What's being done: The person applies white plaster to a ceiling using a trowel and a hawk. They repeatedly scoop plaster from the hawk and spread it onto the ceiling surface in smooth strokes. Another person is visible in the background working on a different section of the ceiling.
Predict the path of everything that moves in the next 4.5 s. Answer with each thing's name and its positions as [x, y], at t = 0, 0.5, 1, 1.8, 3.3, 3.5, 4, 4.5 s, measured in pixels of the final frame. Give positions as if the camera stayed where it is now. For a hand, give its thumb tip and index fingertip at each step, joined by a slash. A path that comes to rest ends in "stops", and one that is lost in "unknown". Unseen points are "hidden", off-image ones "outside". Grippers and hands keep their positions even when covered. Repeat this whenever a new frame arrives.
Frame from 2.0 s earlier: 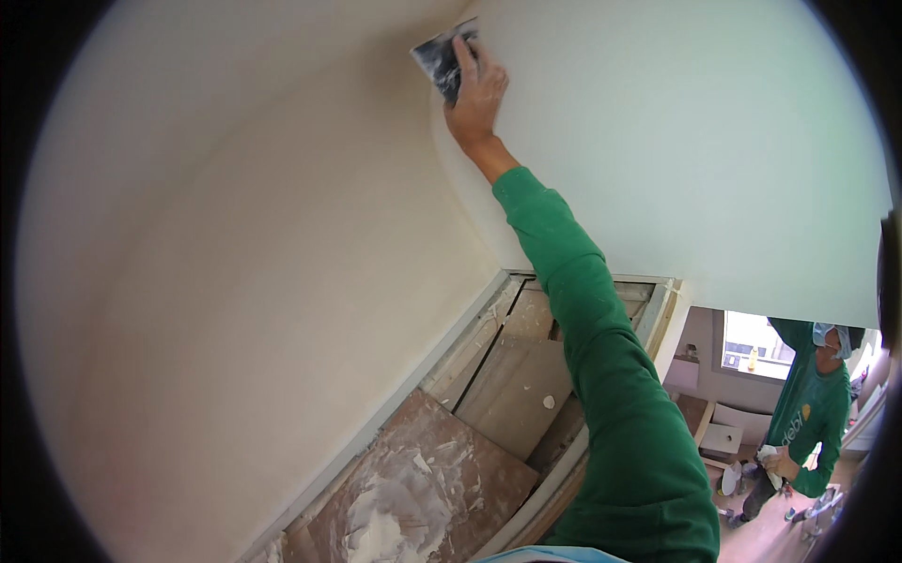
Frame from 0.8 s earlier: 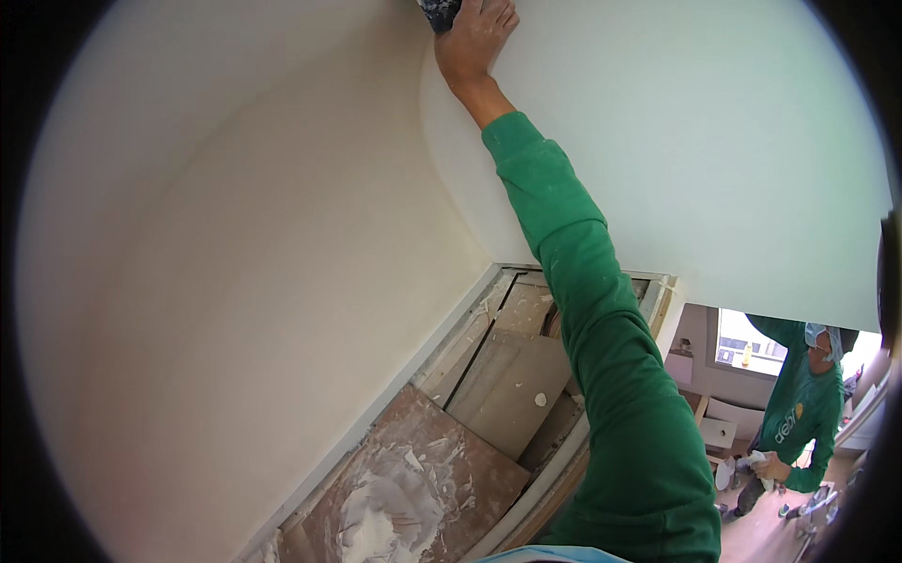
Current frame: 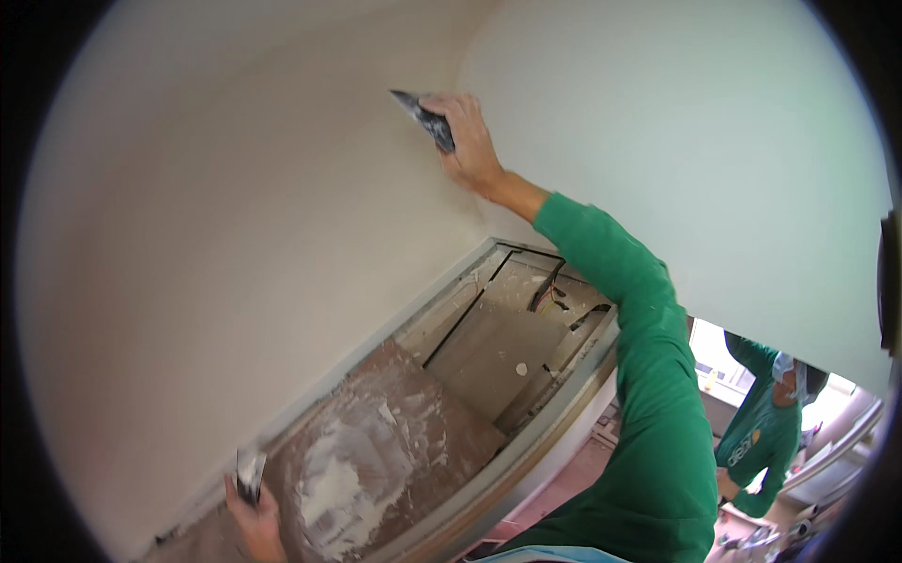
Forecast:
dark blue steel plaster scraper: [426, 120] [376, 469] [317, 443] [502, 3] [412, 96] [320, 326] [394, 205] outside
gray steel scraper with plaster: [249, 474] [327, 462] [245, 487] [246, 483] [263, 468] [296, 436] [259, 462] [201, 535]
left hand: [224, 475]/[235, 466] [282, 439]/[327, 421] [245, 515]/[221, 473] [259, 496]/[244, 482] [237, 463]/[250, 454] [262, 427]/[282, 416] [219, 443]/[239, 429] [209, 553]/[202, 544]
right hand: [445, 137]/[425, 103] [401, 467]/[352, 481] [313, 400]/[302, 415] [500, 40]/outside [425, 131]/[410, 95] [360, 353]/[309, 339] [415, 231]/[383, 200] [538, 12]/outside

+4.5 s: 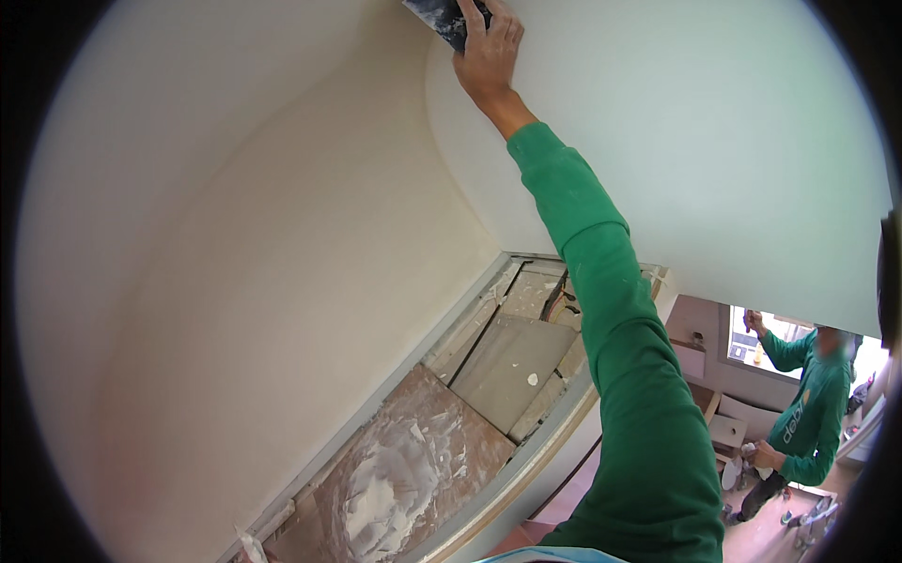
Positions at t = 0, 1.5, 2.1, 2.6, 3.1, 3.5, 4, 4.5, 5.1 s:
dark blue steel plaster scraper: [444, 15] [406, 69] [379, 359] [321, 504] [388, 75] [372, 50] [354, 69] [367, 140] [338, 442]
gray steel scraper with plaster: [252, 549] outside [291, 475] [301, 493] [286, 496] [287, 499] [287, 502] [296, 495] [341, 491]
left hand: outside/[253, 557] outside [260, 512]/[266, 483] [305, 508]/[280, 491] [262, 506]/[272, 493] [267, 506]/[277, 497] [267, 506]/[277, 499] [272, 495]/[282, 489] [289, 483]/[316, 460]
right hand: [474, 31]/outside [428, 87]/[410, 55] [387, 323]/[380, 325] [317, 471]/[308, 480] [398, 113]/[378, 70] [398, 58]/[368, 24] [380, 77]/[353, 50] [386, 160]/[357, 139] [378, 448]/[333, 455]

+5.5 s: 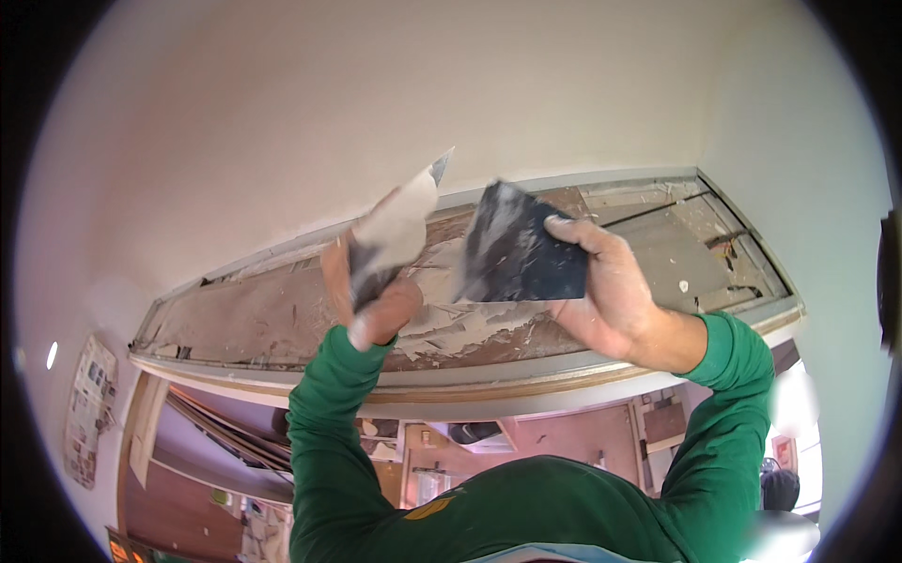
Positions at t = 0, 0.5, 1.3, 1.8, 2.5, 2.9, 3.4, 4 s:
dark blue steel plaster scraper: [519, 248] [639, 56] hidden outside hidden hidden hidden [670, 11]
gray steel scraper with plaster: [395, 232] [419, 243] [344, 231] [347, 230] [339, 228] [338, 226] [336, 229] [384, 220]
left hand: [366, 281]/[379, 218] [418, 254]/[421, 222] [322, 242]/[332, 225] [324, 239]/[334, 228] [310, 233]/[319, 228] [309, 229]/[317, 225] [308, 233]/[315, 228] [343, 202]/[373, 194]
right hand: [555, 216]/[524, 217] [689, 65]/[669, 40] unknown

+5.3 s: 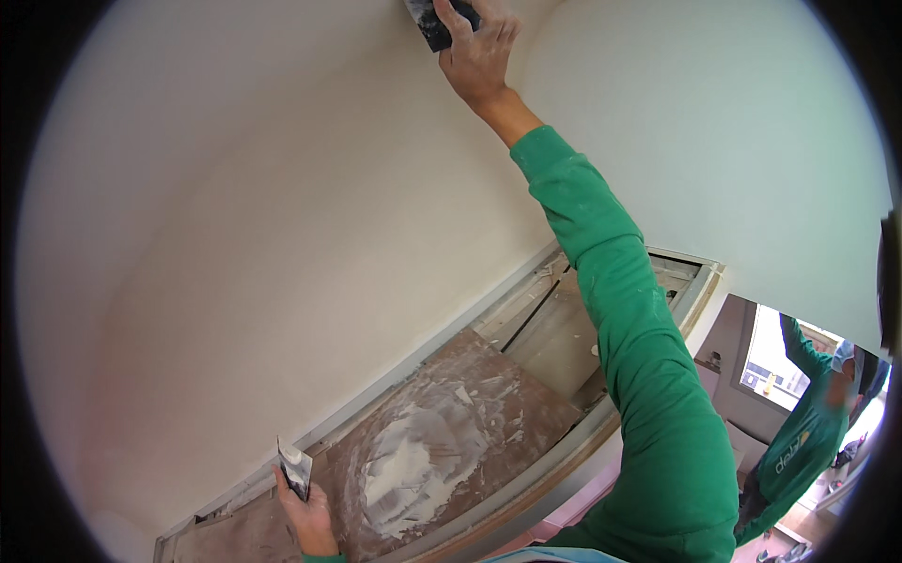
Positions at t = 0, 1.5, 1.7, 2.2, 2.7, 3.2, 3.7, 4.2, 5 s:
dark blue steel plaster scraper: [438, 18] [362, 362] [384, 344] [325, 448] [443, 32] [408, 25] [396, 66] [381, 176] [358, 393]
gray steel scraper with plaster: [295, 470] [319, 455] [266, 418] [279, 417] [268, 465] [267, 469] [266, 470] [291, 462] [252, 446]
left hand: [272, 468]/[282, 461] [270, 442]/[296, 417] [221, 463]/[234, 426] [287, 455]/[276, 436] [241, 472]/[251, 458] [238, 476]/[248, 461] [237, 477]/[250, 462] [264, 459]/[276, 454] [245, 477]/[223, 452]
right hand: [460, 25]/outside [407, 386]/[351, 380] [390, 330]/[374, 311] [326, 400]/[308, 409] [461, 77]/[435, 23] [430, 32]/outside [410, 89]/[378, 63] [405, 203]/[376, 177] [370, 363]/[359, 365]

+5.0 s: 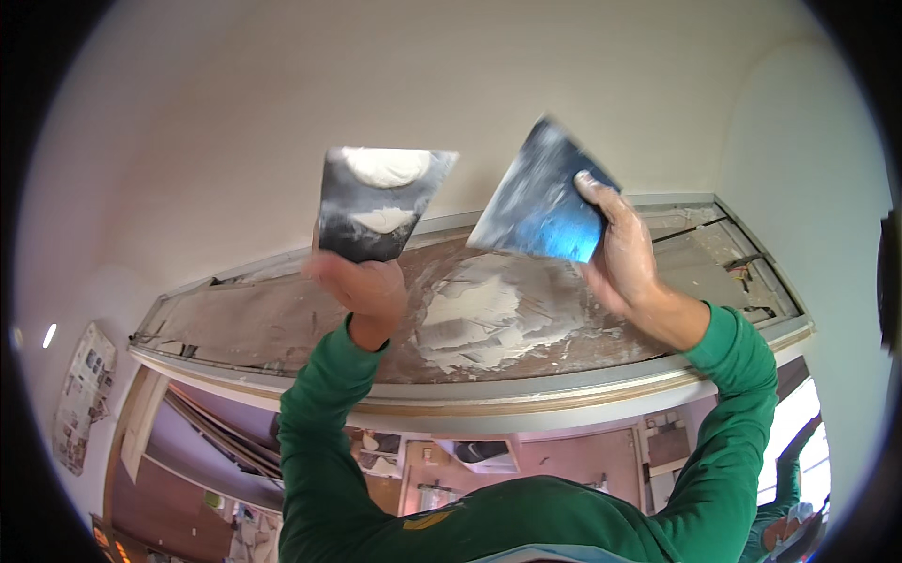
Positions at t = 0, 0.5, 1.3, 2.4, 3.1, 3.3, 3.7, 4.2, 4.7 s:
dark blue steel plaster scraper: [544, 200] [526, 224] outside [642, 27] [752, 14] hidden outside [701, 2] outside
gray steel scraper with plaster: [378, 201] [442, 195] [364, 242] [376, 228] [390, 222] [355, 250] [344, 243] [340, 243] [351, 245]
left hand: [348, 233]/[331, 196] [422, 241]/[434, 216] [355, 256]/[360, 229] [332, 214]/[358, 208] [352, 187]/[383, 178] [328, 235]/[343, 230] [320, 233]/[334, 231] [317, 235]/[331, 228] [324, 232]/[339, 228]
right hand: [583, 179]/[558, 174] [568, 172]/[532, 169] unknown

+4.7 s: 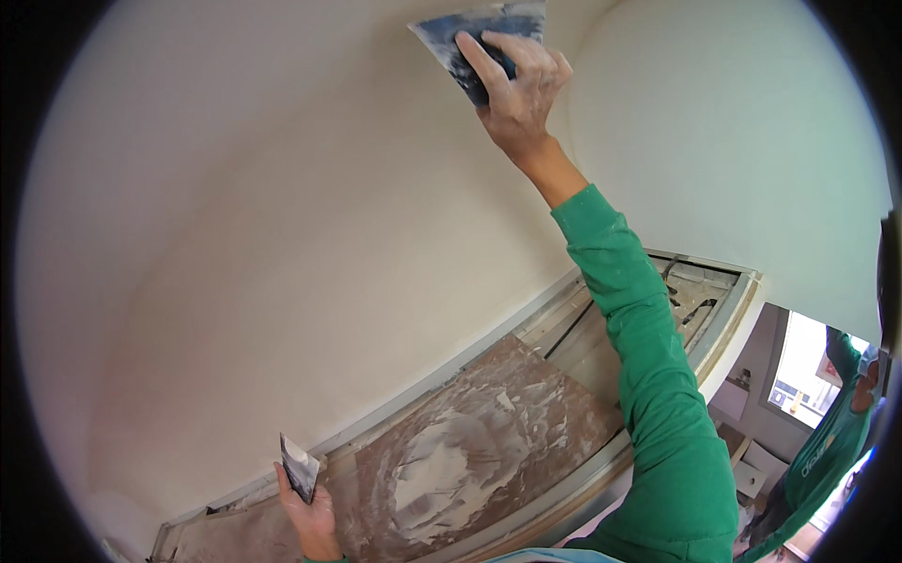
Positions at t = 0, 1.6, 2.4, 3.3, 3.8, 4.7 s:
dark blue steel plaster scraper: [479, 45] [423, 198] [377, 401] [413, 53] [392, 55] [401, 129]
gray steel scraper with plaster: [299, 469] [320, 465] [266, 453] [278, 504] [270, 499] [267, 496]
left hand: [271, 464]/[283, 458] [295, 460]/[308, 455] [220, 482]/[234, 449] [279, 512]/[277, 491] [264, 507]/[264, 490] [256, 503]/[259, 490]
right hand: [478, 72]/[460, 45] [440, 225]/[415, 200] [381, 397]/[370, 374] [451, 105]/[382, 50] [420, 60]/[381, 23] [421, 154]/[390, 132]

